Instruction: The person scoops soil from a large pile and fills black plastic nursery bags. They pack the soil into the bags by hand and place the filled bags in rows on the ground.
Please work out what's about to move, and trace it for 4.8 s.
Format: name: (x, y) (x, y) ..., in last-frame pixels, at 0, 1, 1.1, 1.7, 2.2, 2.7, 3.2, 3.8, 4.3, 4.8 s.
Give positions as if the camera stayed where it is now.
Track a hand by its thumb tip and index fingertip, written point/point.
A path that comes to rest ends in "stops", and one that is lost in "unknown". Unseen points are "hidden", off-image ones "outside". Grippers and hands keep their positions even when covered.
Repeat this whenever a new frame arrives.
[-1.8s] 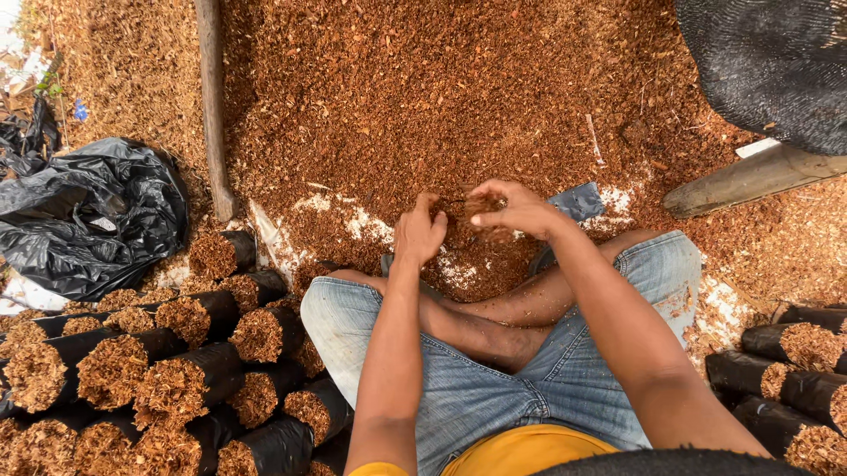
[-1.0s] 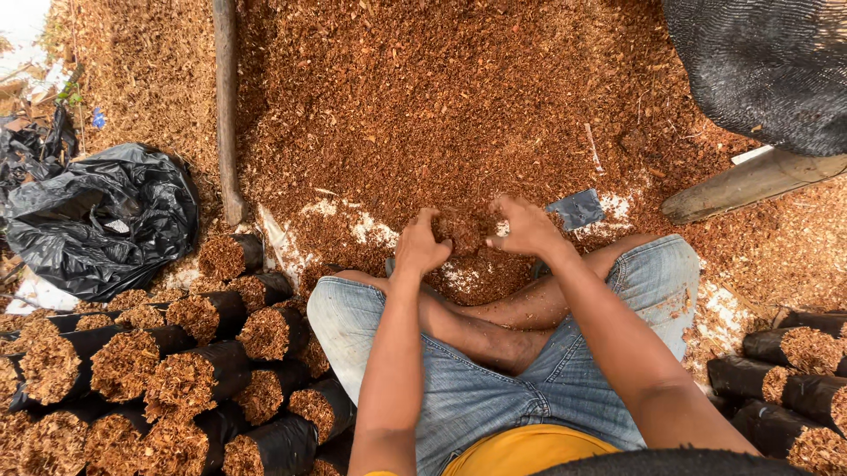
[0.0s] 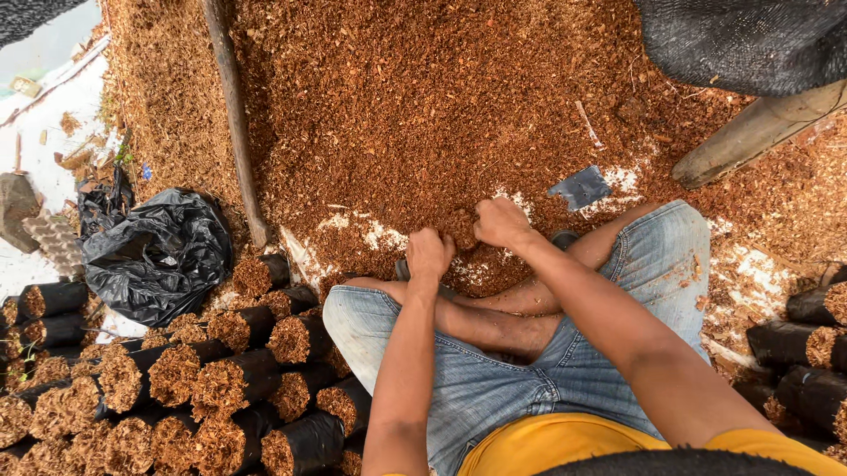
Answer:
left hand: (444, 238)/(443, 250) (432, 223)/(433, 199) (431, 224)/(432, 203) (464, 235)/(453, 223) (457, 218)/(441, 198) (460, 219)/(447, 224) (453, 238)/(441, 213) (454, 228)/(450, 213) (452, 225)/(457, 219) (453, 223)/(458, 221)
right hand: (479, 230)/(482, 221) (482, 235)/(478, 207) (484, 237)/(486, 214) (495, 286)/(499, 267) (464, 237)/(466, 221) (470, 221)/(480, 210) (494, 274)/(503, 263) (478, 226)/(471, 217) (489, 277)/(490, 251) (468, 238)/(466, 220)

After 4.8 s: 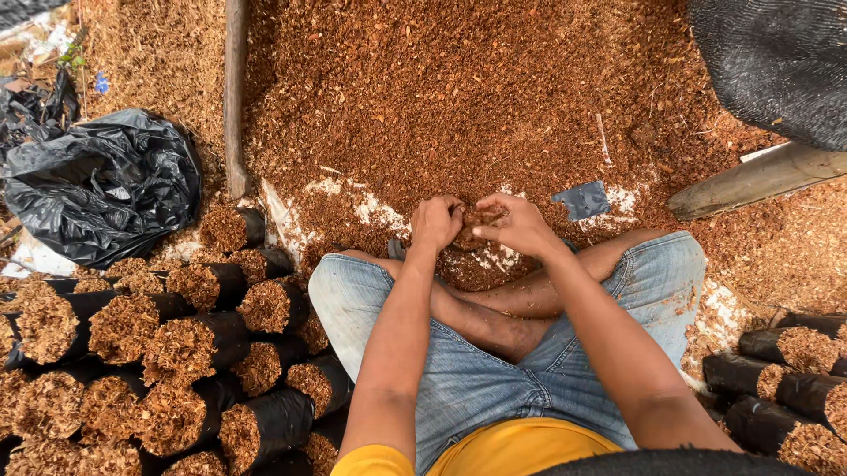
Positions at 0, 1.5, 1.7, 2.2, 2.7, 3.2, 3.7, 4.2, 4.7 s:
black plastic nursery bag: (472, 227) (472, 222) (469, 219) (463, 231) (311, 196) (294, 252) stops
stack of flat black plastic bags: (581, 201) (581, 201) (581, 201) (581, 201) (581, 201) (581, 201) (581, 201) (524, 204) (477, 227)
left hand: (461, 212)/(465, 210) (458, 228)/(465, 212) (459, 224)/(463, 217) (452, 229)/(455, 240) (294, 195)/(300, 191) (286, 230)/(280, 222) (405, 202)/(403, 181) (444, 217)/(444, 204) (473, 224)/(463, 203)
right hand: (480, 230)/(480, 211) (495, 208)/(484, 202) (488, 208)/(478, 191) (477, 216)/(479, 210) (493, 215)/(497, 212) (487, 246)/(493, 230) (459, 186)/(451, 156) (520, 224)/(527, 222) (468, 230)/(471, 233)

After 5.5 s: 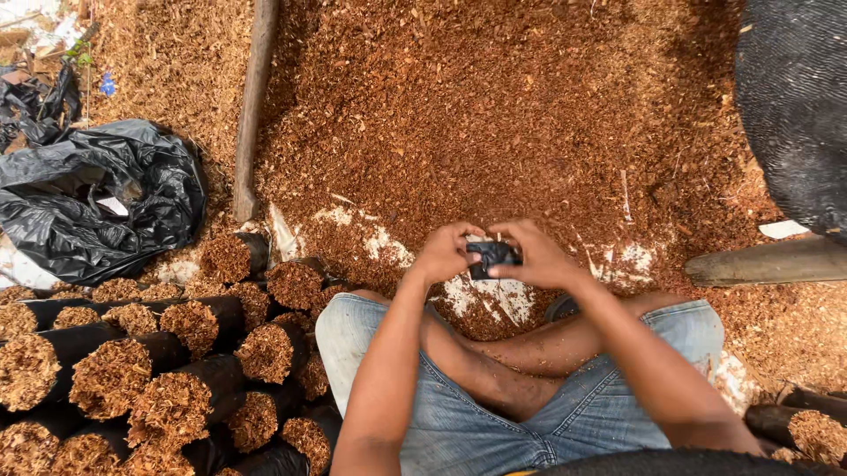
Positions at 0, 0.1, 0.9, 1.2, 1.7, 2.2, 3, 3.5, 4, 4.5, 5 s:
black plastic nursery bag: hidden hidden hidden (510, 282) (505, 257) (516, 270) (495, 269) (486, 260) (504, 265) (487, 248) (482, 255)
stack of flat black plastic bags: (491, 257) (489, 267) (510, 276) (577, 267) stops
left hand: (478, 260)/(482, 241) (491, 269)/(489, 253) (477, 264)/(477, 260) (489, 270)/(496, 265) (478, 249)/(468, 229) (497, 287)/(498, 279) (490, 273)/(499, 269) (468, 251)/(464, 254) (483, 254)/(482, 252) (471, 250)/(478, 255) (473, 267)/(475, 256)
right hand: (488, 269)/(492, 229) (489, 289)/(500, 251) (529, 283)/(524, 265) (544, 285)/(562, 232) (517, 279)/(512, 269) (541, 269)/(540, 268) (502, 280)/(495, 282) (585, 169)/(611, 147) (479, 119)/(517, 87) (521, 126)/(530, 127) (539, 202)/(518, 200)

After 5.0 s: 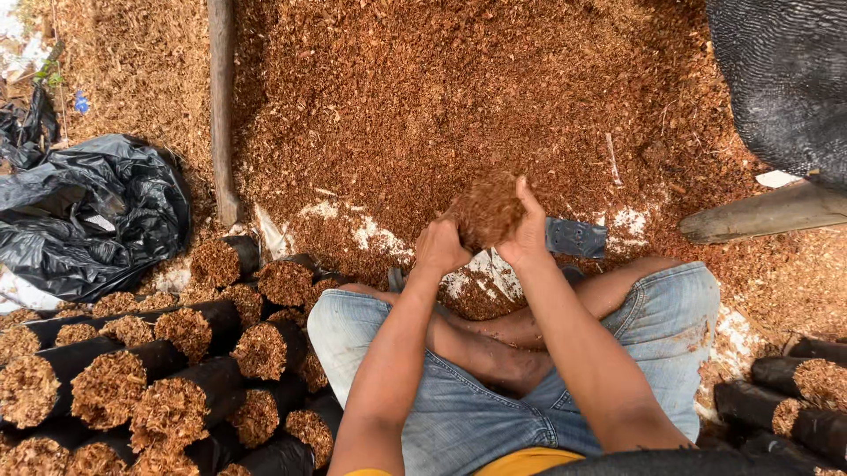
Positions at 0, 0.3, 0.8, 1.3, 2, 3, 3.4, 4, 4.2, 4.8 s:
left hand: (464, 248)/(465, 236) (454, 259)/(455, 233) (466, 258)/(464, 247) (451, 247)/(458, 230) (454, 247)/(464, 228) (457, 249)/(461, 231) (459, 247)/(458, 226) (453, 246)/(450, 231) (453, 244)/(449, 238) (469, 265)/(460, 231)
right hand: (519, 176)/(499, 176) (497, 204)/(489, 194) (477, 175)/(506, 137) (454, 174)/(479, 154) (483, 214)/(479, 206) (470, 234)/(459, 214) (478, 251)/(473, 217) (453, 198)/(449, 180) (462, 223)/(456, 201) (487, 218)/(460, 211)

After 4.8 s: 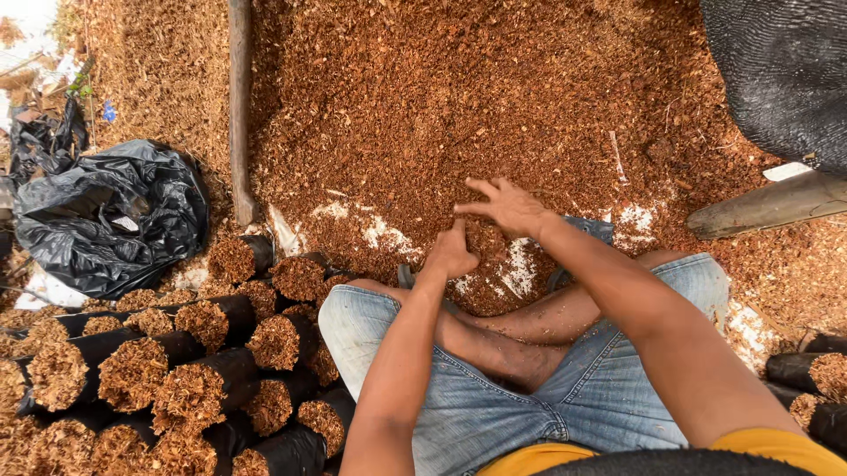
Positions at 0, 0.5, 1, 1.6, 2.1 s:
black plastic nursery bag: (484, 245) (485, 236) (488, 244) (485, 248) (307, 240)
left hand: (478, 258)/(469, 225) (457, 247)/(470, 214) (469, 256)/(475, 241) (476, 256)/(470, 252) (270, 246)/(295, 235)
right hand: (495, 212)/(469, 206) (502, 233)/(484, 207) (506, 226)/(497, 217) (505, 229)/(498, 225) (524, 218)/(513, 216)

